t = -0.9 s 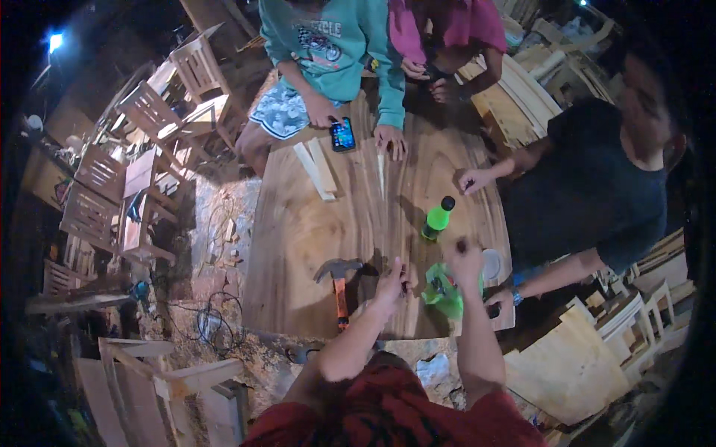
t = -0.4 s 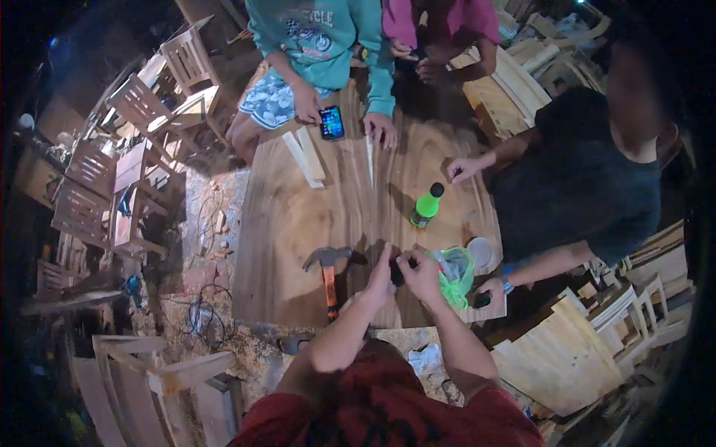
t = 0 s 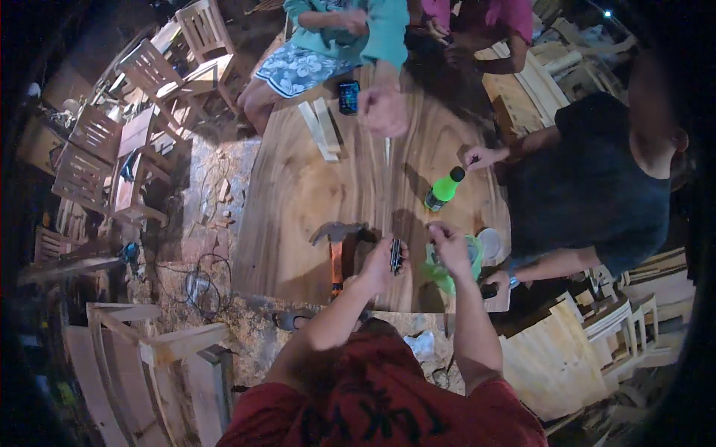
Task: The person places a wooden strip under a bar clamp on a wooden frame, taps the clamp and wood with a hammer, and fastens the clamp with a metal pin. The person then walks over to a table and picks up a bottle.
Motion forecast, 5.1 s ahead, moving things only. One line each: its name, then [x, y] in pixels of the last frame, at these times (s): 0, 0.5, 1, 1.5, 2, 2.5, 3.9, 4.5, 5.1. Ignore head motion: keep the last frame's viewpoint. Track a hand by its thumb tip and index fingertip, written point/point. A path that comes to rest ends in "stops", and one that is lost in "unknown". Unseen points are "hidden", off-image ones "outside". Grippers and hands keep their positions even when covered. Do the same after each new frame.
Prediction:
claw hammer with orange and black handle: [337, 257] [324, 265] [294, 262] [118, 284] [87, 276] [74, 274] [63, 325] [62, 343] [71, 360]
green soda bottle: [443, 190] [428, 188] [362, 215] [143, 289] [106, 268] [87, 263] [69, 317] [37, 321] hidden
left hand: [391, 232]/[402, 244] [334, 265]/[331, 272] [307, 267]/[299, 267] [130, 285]/[132, 274] [92, 269]/[99, 274] [79, 269]/[85, 276] [67, 321]/[70, 326] [66, 341]/[69, 343] [74, 355]/[77, 358]
right hand: [431, 226]/[430, 229] [414, 191]/[432, 181] [355, 219]/[370, 199] [154, 297]/[145, 280] [112, 272]/[106, 263] [92, 264]/[87, 261] [75, 314]/[76, 318] [42, 320]/[39, 327] unknown

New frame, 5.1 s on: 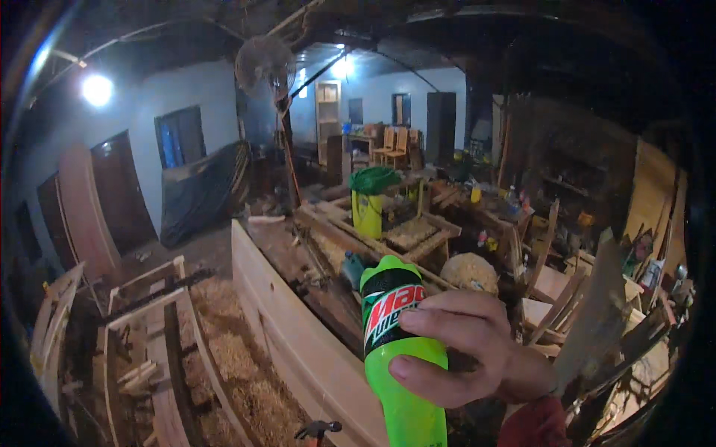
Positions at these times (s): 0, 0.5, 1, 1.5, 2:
claw hammer with orange and black handle: [317, 436] [334, 426] [361, 425] [383, 403] [387, 392]
green soda bottle: [403, 352] [466, 307] [447, 382] [409, 405] [410, 397]
left hand: outside/[322, 444] [345, 441]/[335, 433] [379, 432]/[367, 424] [397, 407]/[382, 410] [401, 392]/[387, 396]
right hand: [399, 352]/[389, 369] [459, 314]/[469, 319] [440, 397]/[434, 369] [412, 416]/[401, 395] [405, 407]/[404, 392]

